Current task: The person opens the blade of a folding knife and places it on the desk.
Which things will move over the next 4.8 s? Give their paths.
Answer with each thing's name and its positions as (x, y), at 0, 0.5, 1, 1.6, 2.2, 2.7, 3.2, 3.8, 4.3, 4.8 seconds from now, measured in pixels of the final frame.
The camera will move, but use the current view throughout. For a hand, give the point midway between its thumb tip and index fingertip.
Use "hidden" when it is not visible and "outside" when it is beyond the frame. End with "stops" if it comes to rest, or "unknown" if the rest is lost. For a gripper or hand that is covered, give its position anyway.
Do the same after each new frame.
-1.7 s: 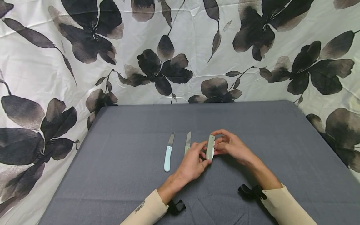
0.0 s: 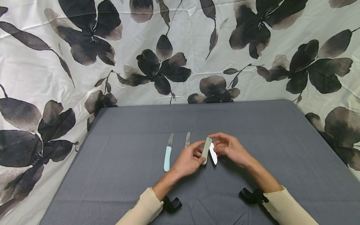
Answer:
pale green folding knife: (206, 149) (203, 144) (204, 139) (203, 140) (203, 144) (203, 146) (204, 147) (203, 149) (203, 151) (202, 153)
left hand: (211, 151) (207, 147) (209, 143) (208, 144) (207, 147) (207, 149) (207, 151) (205, 154) (204, 156) (202, 157)
right hand: (215, 143) (213, 141) (215, 140) (216, 140) (219, 142) (219, 144) (221, 144) (220, 146) stops

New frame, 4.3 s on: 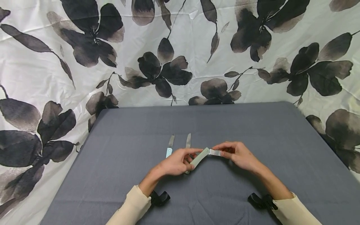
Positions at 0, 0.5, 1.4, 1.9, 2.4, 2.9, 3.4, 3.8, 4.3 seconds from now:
pale green folding knife: (202, 154) (202, 156) (203, 162) (204, 166) (202, 162) (208, 153) (212, 153) (212, 156) (212, 156)
left hand: (203, 159) (202, 161) (202, 166) (202, 170) (200, 166) (208, 159) (214, 160) (216, 164) (216, 164)
right hand: (220, 151) (220, 152) (221, 157) (220, 161) (219, 156) (223, 134) (225, 131) (223, 134) (220, 136)

